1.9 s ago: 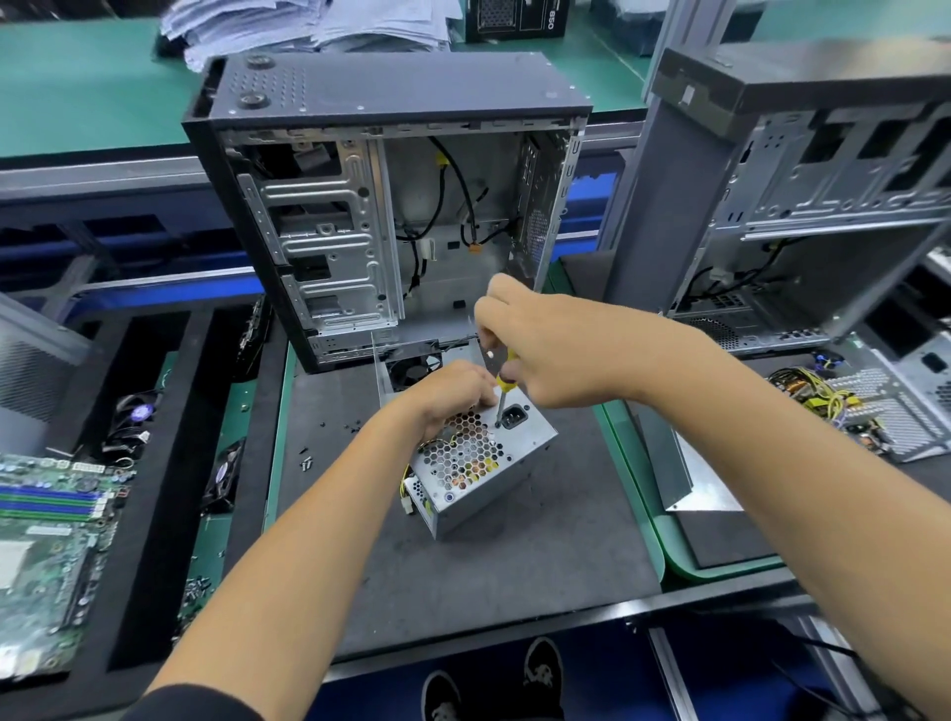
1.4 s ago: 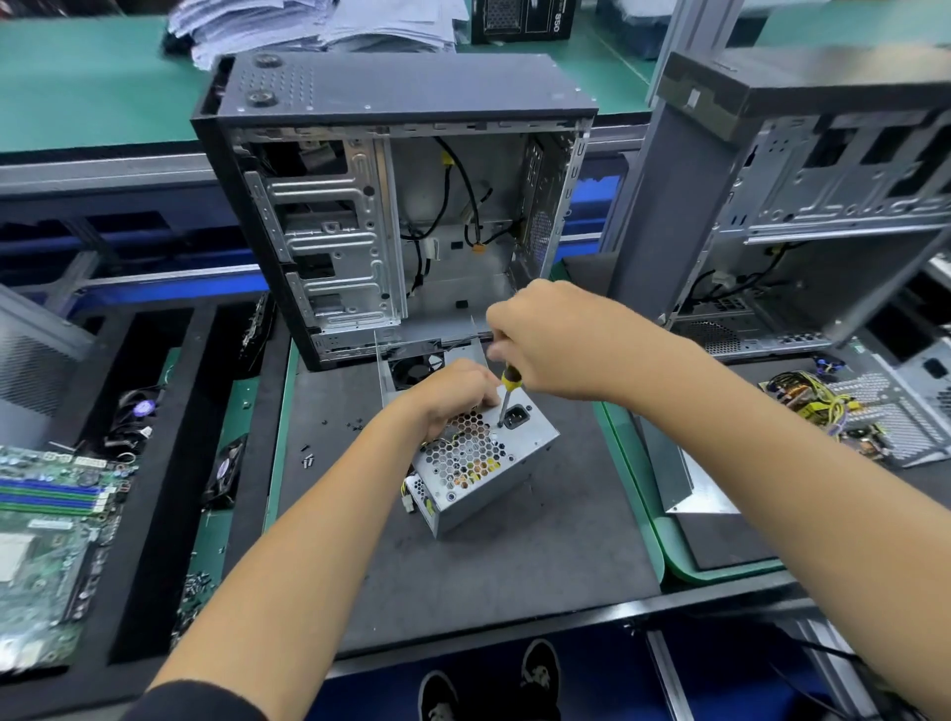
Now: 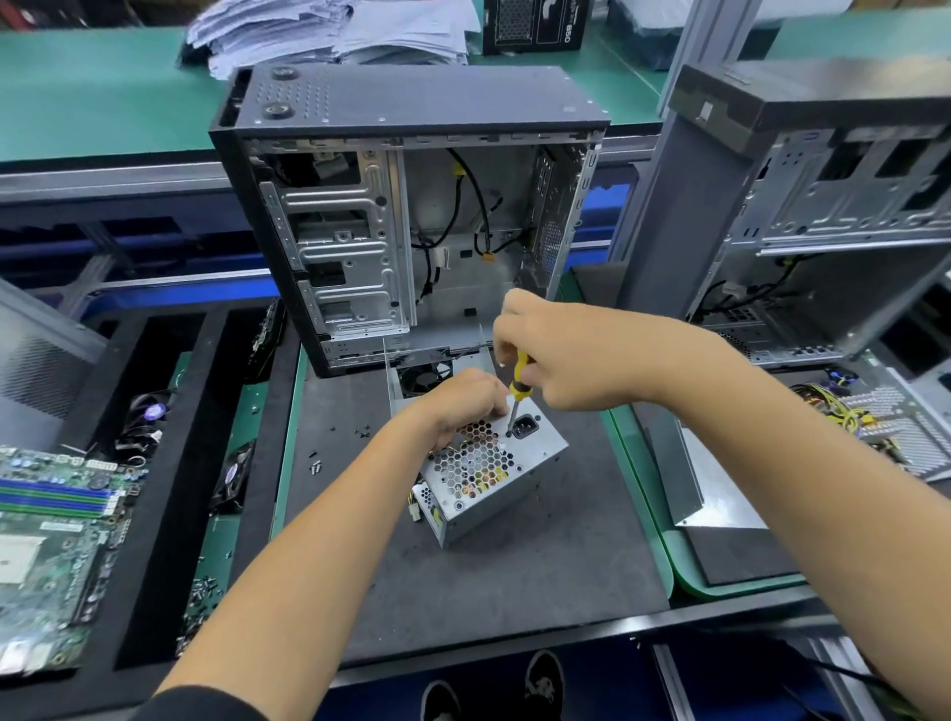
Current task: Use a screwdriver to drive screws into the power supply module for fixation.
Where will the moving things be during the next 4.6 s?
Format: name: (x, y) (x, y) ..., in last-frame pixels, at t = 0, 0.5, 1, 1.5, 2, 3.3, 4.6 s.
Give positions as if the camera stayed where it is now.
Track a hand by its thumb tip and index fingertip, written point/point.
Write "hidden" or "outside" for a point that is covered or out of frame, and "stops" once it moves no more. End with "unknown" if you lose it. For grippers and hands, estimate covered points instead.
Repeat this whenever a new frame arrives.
yellow and black screwdriver: (520, 384) (517, 385) (523, 387) (524, 388) (524, 385) (548, 353) (523, 410)
open metal power supply module: (487, 470) (487, 469) (489, 470) (488, 471) (488, 470) (521, 503) (533, 484)
left hand: (493, 416)/(496, 398) (492, 416)/(490, 396) (493, 415)/(485, 395) (496, 416)/(499, 405) (493, 418)/(494, 402) (564, 489)/(554, 453) (493, 416)/(478, 440)
right hand: (516, 369)/(516, 366) (512, 362)/(520, 365) (499, 344)/(542, 348) (501, 369)/(523, 361) (529, 377)/(517, 378) (540, 363)/(541, 374) (559, 413)/(554, 424)

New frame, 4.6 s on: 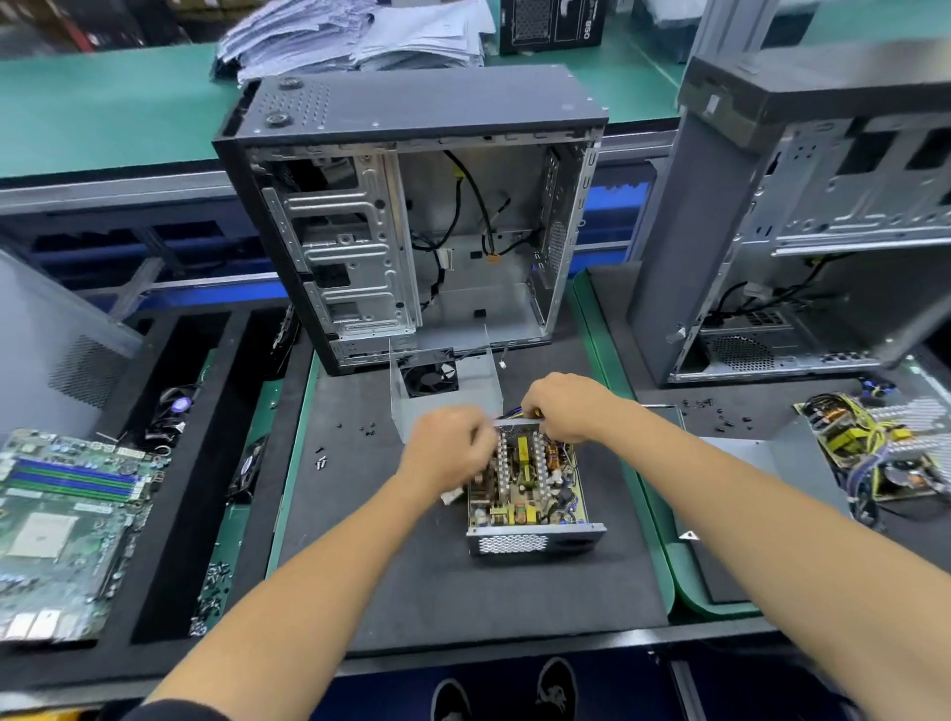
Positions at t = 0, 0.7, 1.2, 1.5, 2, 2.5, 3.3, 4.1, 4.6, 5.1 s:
yellow and black screwdriver: (520, 412) (379, 367) (382, 353) (412, 335) (452, 330) (464, 330) (464, 337) (484, 344) (478, 339) (475, 342)
small screw: hidden hidden hidden (405, 386) (435, 382) (444, 379) (447, 387) (462, 397) (454, 392) (451, 390)
left hand: (486, 418)/(469, 441) (331, 428)/(337, 425) (354, 403)/(357, 406) (398, 375)/(405, 373) (428, 385)/(434, 380) (439, 383)/(446, 378) (443, 393)/(446, 379) (458, 404)/(461, 390) (447, 394)/(454, 387) (445, 390)/(454, 385)
right hand: (557, 416)/(551, 427) (340, 329)/(390, 341) (358, 326)/(393, 338) (399, 309)/(420, 326) (446, 299)/(460, 319) (462, 302)/(473, 325) (459, 305)/(474, 326) (480, 314)/(496, 333) (477, 304)/(487, 330) (475, 310)/(482, 333)

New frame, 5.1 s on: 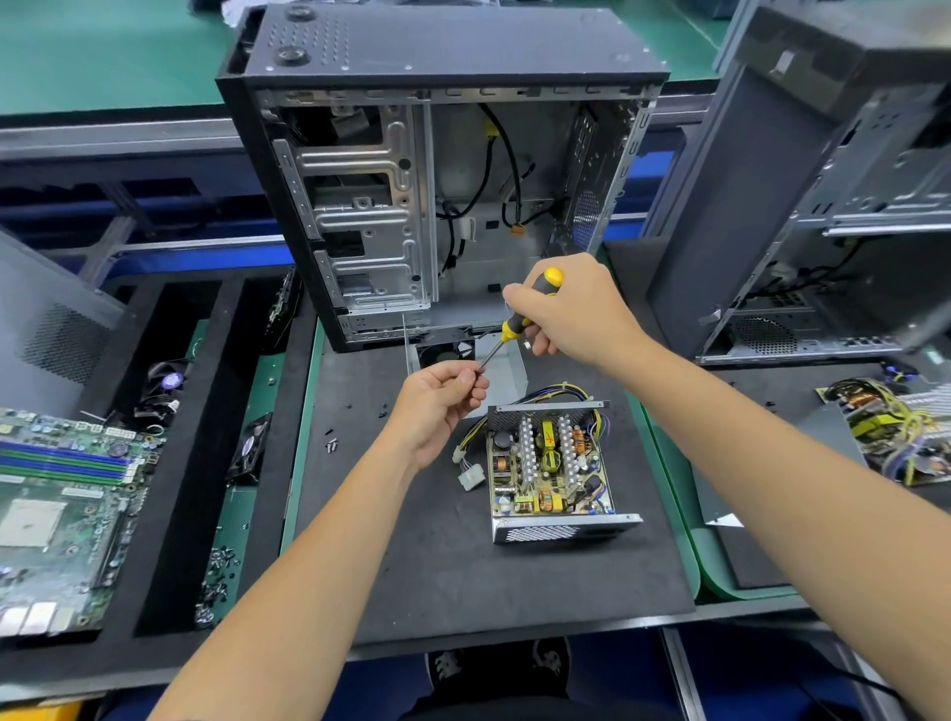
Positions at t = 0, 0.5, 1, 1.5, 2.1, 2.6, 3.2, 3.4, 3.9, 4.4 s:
yellow and black screwdriver: (516, 324) (514, 327) (517, 329) (511, 338) (502, 370) (496, 380) stops
small screw: (478, 373) (480, 377) (485, 381) (477, 394) hidden hidden hidden hidden hidden hidden
left hand: (471, 374)/(482, 368) (473, 378)/(481, 370) (479, 382)/(488, 373) (464, 373)/(474, 371) (464, 422)/(472, 411) (484, 444)/(489, 418) (485, 437)/(487, 428) stops
right hand: (517, 289)/(523, 315) (514, 289)/(522, 315) (515, 292)/(526, 319) (508, 302)/(521, 328) (476, 374)/(501, 378) (474, 385)/(500, 387) (472, 392)/(494, 392) (471, 391)/(490, 389) (472, 394)/(493, 394) (472, 392)/(498, 395)

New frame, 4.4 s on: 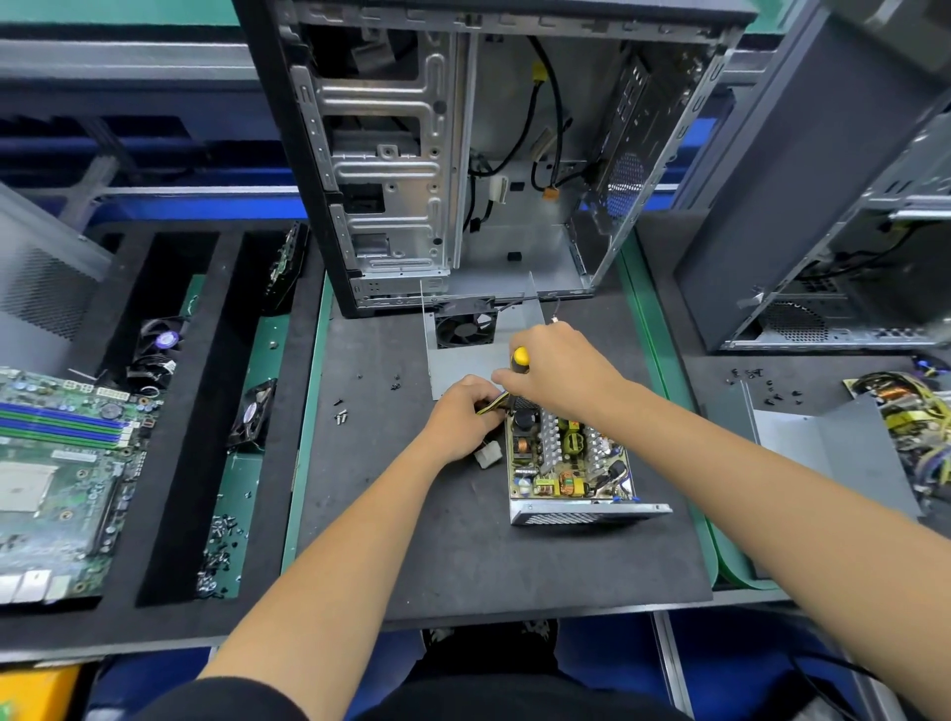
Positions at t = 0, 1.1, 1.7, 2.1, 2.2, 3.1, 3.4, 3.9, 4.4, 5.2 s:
left hand: (500, 408)/(503, 404) (502, 409)/(500, 407) (496, 416)/(498, 413) (496, 418)/(498, 413) (498, 418)/(499, 412) (504, 421)/(505, 409) (528, 461)/(515, 398) (528, 480)/(513, 390) (498, 431)/(506, 402) (525, 467)/(509, 398)
right hand: (498, 369)/(527, 374) (505, 371)/(508, 360) (513, 366)/(524, 370) (515, 374)/(518, 376) (515, 379)/(517, 377) (505, 367)/(519, 364) (514, 384)/(504, 365) (502, 376)/(511, 358) (508, 370)/(520, 358) (511, 372)/(511, 365)

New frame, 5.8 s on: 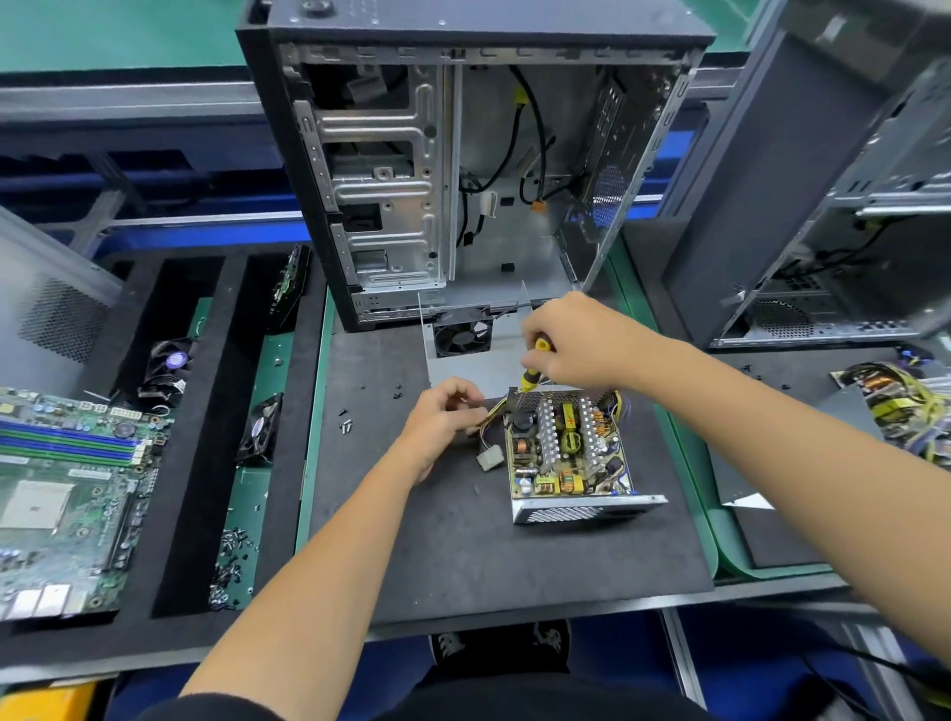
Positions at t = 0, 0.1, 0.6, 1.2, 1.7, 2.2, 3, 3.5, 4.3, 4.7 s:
yellow and black screwdriver: (533, 369) (540, 366) (535, 360) (634, 307) (680, 391) (663, 380) (659, 355) (576, 262) (512, 261) (521, 269)
small screw: hidden hidden hidden hidden hidden hidden hidden (536, 343) (475, 336) (488, 341)
left hand: (485, 418)/(482, 402) (490, 418)/(492, 400) (504, 422)/(507, 416) (498, 385)/(525, 378) (589, 374)/(581, 374) (606, 385)/(583, 393) (597, 365)/(597, 370) (541, 343)/(557, 325) (470, 344)/(474, 333) (485, 347)/(490, 338)
right hand: (522, 352)/(541, 357) (529, 346)/(544, 351) (527, 333)/(541, 342) (618, 270)/(615, 267) (603, 365)/(622, 390) (589, 379)/(616, 376) (596, 354)/(598, 353) (571, 195)/(573, 206) (502, 199)/(516, 213) (514, 209)/(526, 222)

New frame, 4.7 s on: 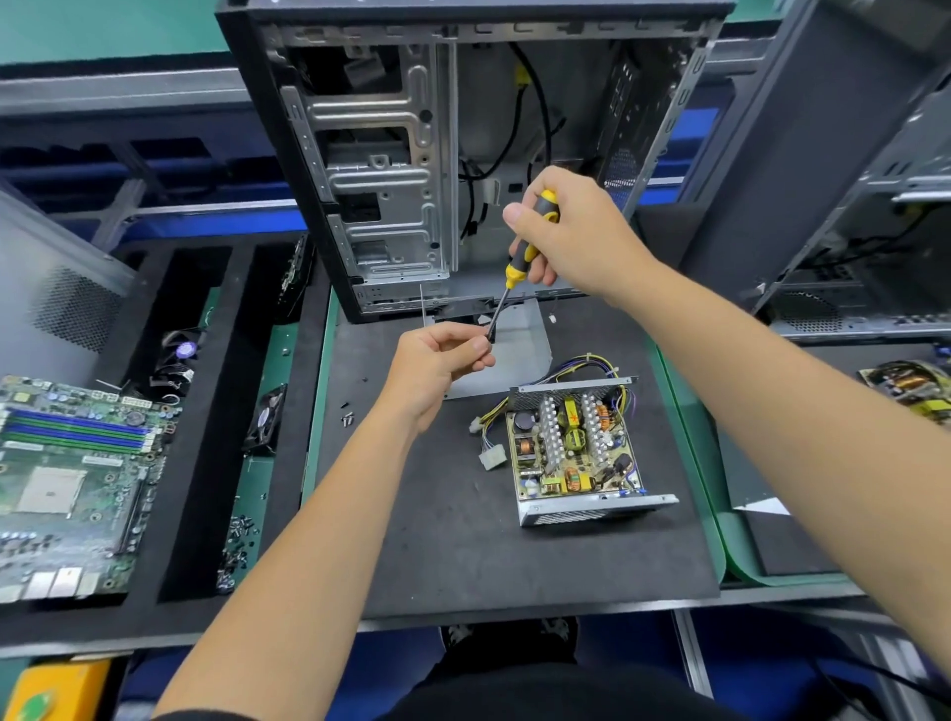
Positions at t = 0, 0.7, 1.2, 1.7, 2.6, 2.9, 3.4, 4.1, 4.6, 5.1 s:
yellow and black screwdriver: (520, 263) (543, 302) (544, 325) (548, 352) (532, 405) (530, 422) (528, 437) hidden hidden hidden
open metal power supply module: (576, 450) (576, 450) (576, 450) (576, 450) (576, 450) (580, 476) (579, 472) (580, 465) (574, 451) (574, 454)
small screw: (487, 337) (510, 377) (512, 393) (527, 419) hidden hidden hidden hidden hidden hidden
left hand: (484, 343)/(489, 335) (513, 390)/(511, 368) (517, 406)/(517, 387) (528, 432)/(525, 414) (512, 487)/(510, 479) (512, 501)/(510, 494) (520, 500)/(514, 493) (523, 499)/(520, 503) (512, 502)/(512, 516) (515, 501)/(517, 506)
right hand: (512, 200)/(526, 213) (532, 247)/(545, 259) (531, 273)/(548, 284) (532, 307)/(546, 319) (507, 404)/(522, 407) (516, 425)/(521, 425) (515, 441)/(517, 439) (523, 455)/(521, 453) (529, 455)/(515, 447) (522, 445)/(522, 454)

